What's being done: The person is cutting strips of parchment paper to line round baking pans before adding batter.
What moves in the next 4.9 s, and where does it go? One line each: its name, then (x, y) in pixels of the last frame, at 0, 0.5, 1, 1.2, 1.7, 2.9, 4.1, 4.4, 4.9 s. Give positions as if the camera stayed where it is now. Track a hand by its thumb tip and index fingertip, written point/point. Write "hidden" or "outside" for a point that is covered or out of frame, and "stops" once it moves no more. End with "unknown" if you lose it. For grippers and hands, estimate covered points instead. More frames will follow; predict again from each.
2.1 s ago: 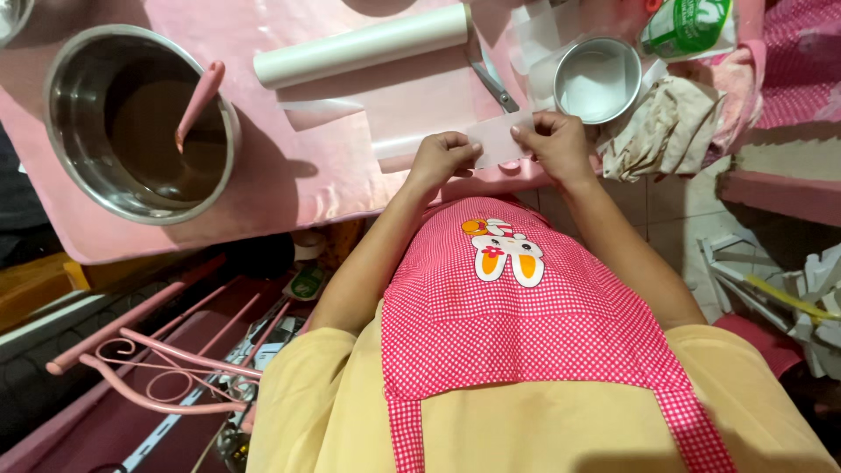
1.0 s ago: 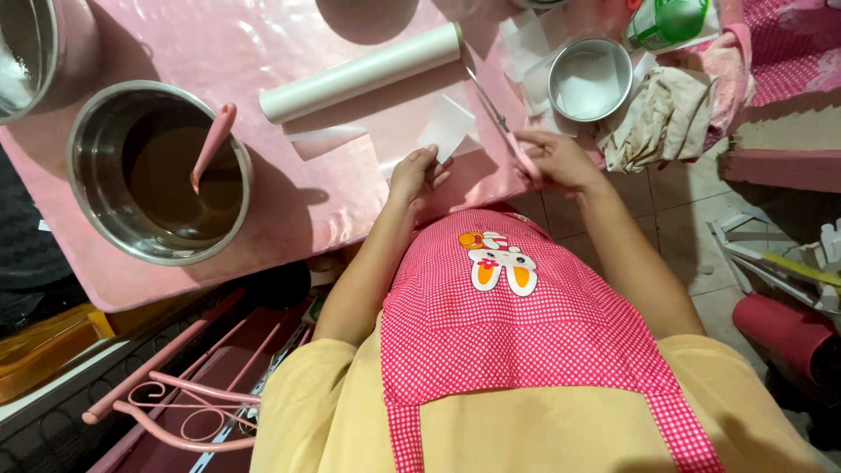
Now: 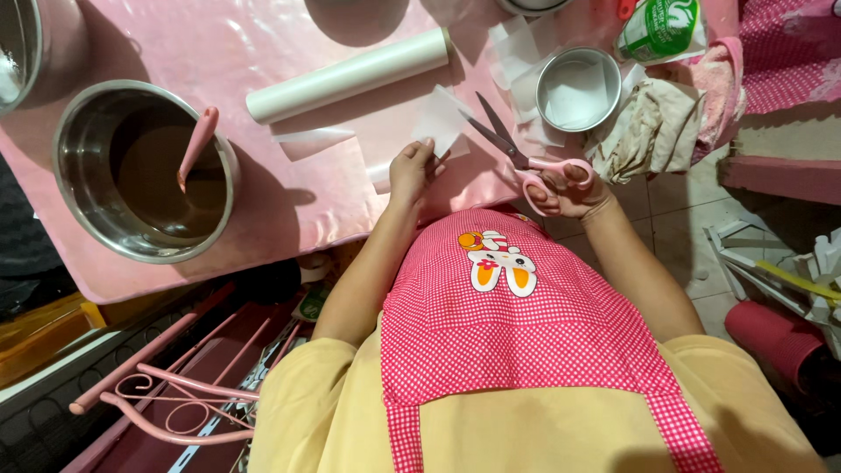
pink-handled scissors: (518, 159) (515, 148) (518, 154) (519, 147) (511, 143) (498, 143) stops
parchment paper strip: (442, 122) (461, 131) (466, 136) (478, 140) (454, 137) (490, 91) (563, 98) (553, 75) (520, 69)
left hand: (431, 140)/(431, 147) (448, 148)/(447, 156) (451, 151)/(450, 157) (465, 156)/(461, 163) (442, 156)/(438, 163) (487, 101)/(476, 104) (491, 148)/(490, 156) (458, 156)/(460, 159) (400, 180)/(397, 175)
right hand: (574, 158)/(544, 186) (569, 155)/(511, 155) (566, 162)/(522, 158) (571, 151)/(513, 150) (514, 191)/(517, 148) (558, 91)/(554, 80) (594, 97)/(590, 70) (578, 76)/(583, 52) (545, 74)/(553, 57)

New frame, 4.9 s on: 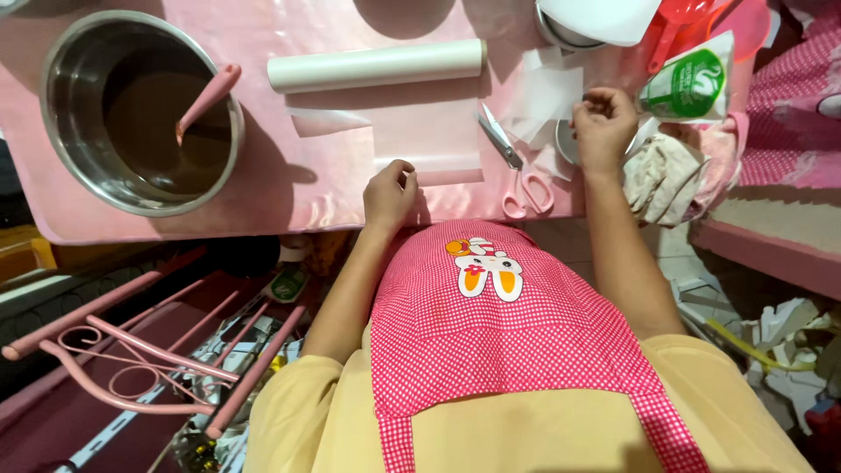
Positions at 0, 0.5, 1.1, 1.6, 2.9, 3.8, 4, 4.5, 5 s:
left hand: (414, 176)/(412, 171) (407, 180)/(404, 164) (408, 183)/(410, 180) (411, 183)/(411, 186) (396, 187)/(401, 165) (416, 198)/(408, 155) (417, 197)/(408, 156) (432, 182)/(425, 138) (430, 183)/(424, 139)
right hand: (577, 105)/(589, 91) (529, 153)/(535, 149) (535, 169)/(534, 163) (499, 176)/(502, 174) (416, 188)/(410, 148) (422, 190)/(422, 155) (424, 192)/(423, 155) (424, 193)/(423, 156) (425, 188)/(425, 133)

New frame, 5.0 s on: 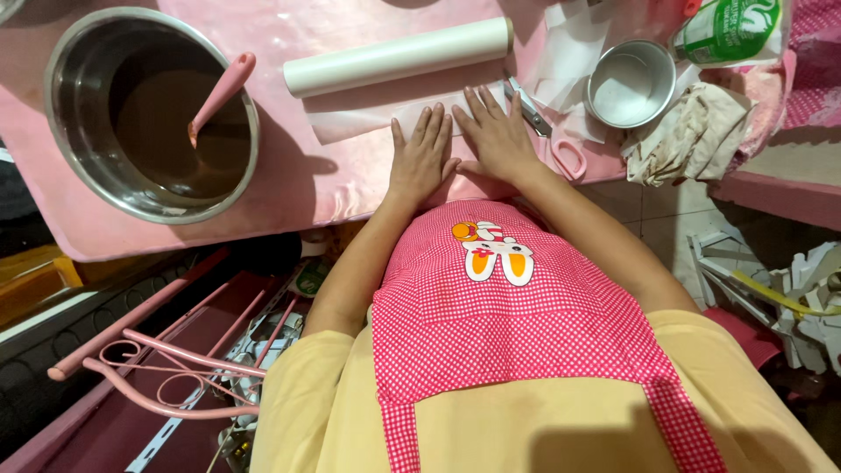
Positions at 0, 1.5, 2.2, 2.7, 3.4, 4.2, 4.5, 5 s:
left hand: (460, 159)/(450, 113) (449, 171)/(445, 133) (446, 178)/(445, 139) (436, 179)/(428, 138) (438, 171)/(442, 137) (441, 172)/(441, 141) (440, 171)/(441, 143) (434, 163)/(439, 140)
right hand: (456, 165)/(453, 106) (478, 149)/(471, 116) (454, 153)/(445, 130) (452, 163)/(440, 144) (457, 155)/(450, 144) (453, 174)/(449, 144) (447, 180)/(439, 143) (458, 106)/(466, 69)

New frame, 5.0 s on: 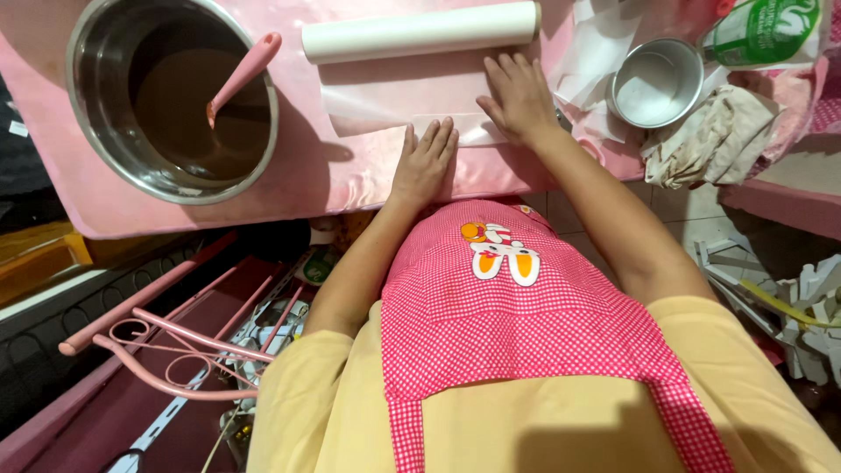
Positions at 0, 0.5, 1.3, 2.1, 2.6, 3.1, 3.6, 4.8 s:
pink-handled scissors: (564, 121) (564, 121) (564, 121) (564, 121) (564, 121) (564, 121) (564, 121) (580, 127)
left hand: (449, 154)/(456, 131) (452, 143)/(459, 114) (457, 151)/(456, 117) (465, 154)/(453, 116) (451, 167)/(431, 123) (451, 168)/(431, 124) (451, 172)/(445, 131) (497, 136)/(494, 97)
right hand: (478, 96)/(488, 58) (482, 89)/(478, 46) (466, 156)/(460, 123) (460, 145)/(451, 111) (458, 149)/(454, 109) (453, 160)/(454, 111) (469, 169)/(477, 116) (595, 171)/(606, 116)

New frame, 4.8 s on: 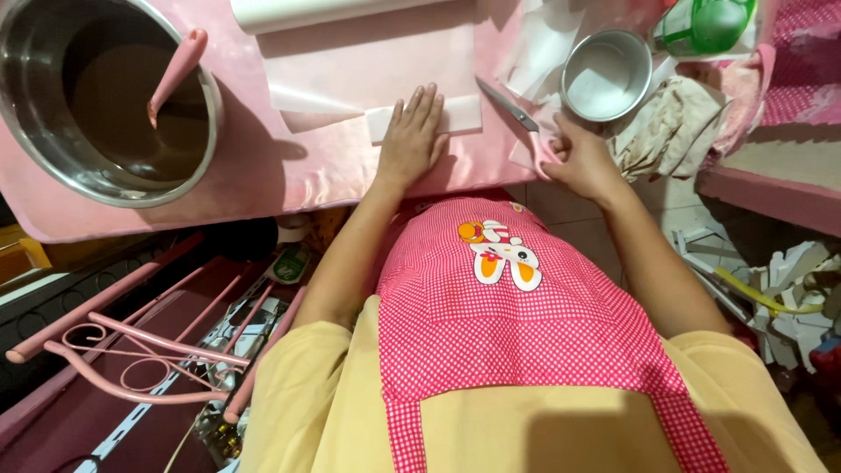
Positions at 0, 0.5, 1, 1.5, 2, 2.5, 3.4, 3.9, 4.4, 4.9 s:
pink-handled scissors: (530, 125) (545, 140) (543, 138) (540, 138) (517, 134) (465, 147) (424, 144) (396, 156) (500, 102) (483, 89)
parchment paper strip: hidden hidden hidden hidden hidden hidden (429, 118) (428, 118) (426, 120) (464, 106)
left hand: (449, 134)/(443, 95) (442, 142)/(462, 107) (464, 150)/(464, 110) (473, 158)/(466, 109) (470, 152)/(465, 107) (473, 153)/(463, 107) (402, 115)/(384, 118) (399, 114)/(384, 117) (402, 141)/(399, 113) (419, 112)/(423, 107)
right hand: (545, 168)/(555, 113) (572, 177)/(567, 134) (570, 174)/(563, 131) (566, 173)/(561, 131) (548, 161)/(537, 124) (494, 175)/(484, 143) (466, 174)/(447, 135) (442, 173)/(421, 148) (512, 148)/(519, 114) (491, 138)/(499, 117)

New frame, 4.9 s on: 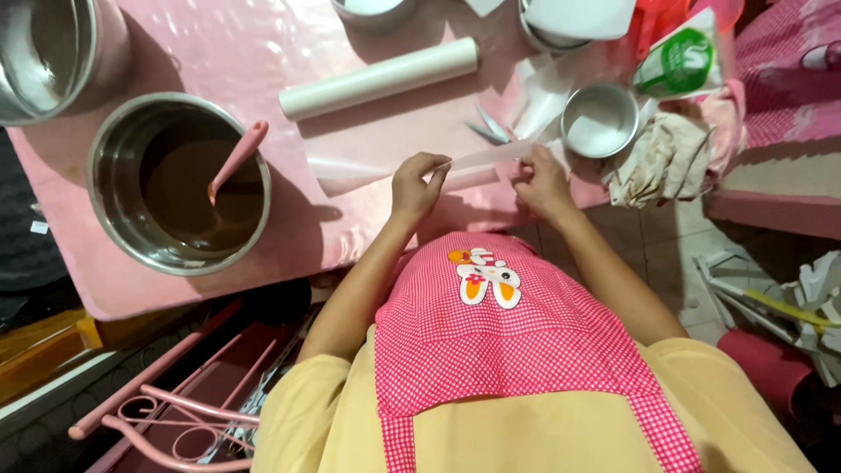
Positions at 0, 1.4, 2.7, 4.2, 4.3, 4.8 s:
parchment paper strip: (486, 158) (479, 165) (479, 176) (496, 161) stops
left hand: (448, 166)/(451, 162) (481, 174)/(478, 164) (462, 171)/(469, 173) (476, 162)/(479, 162) stops
right hand: (512, 182)/(517, 163) (485, 162)/(484, 139) (488, 166)/(487, 152) (498, 162)/(499, 157) (497, 162)/(498, 156) (497, 158)/(496, 148)

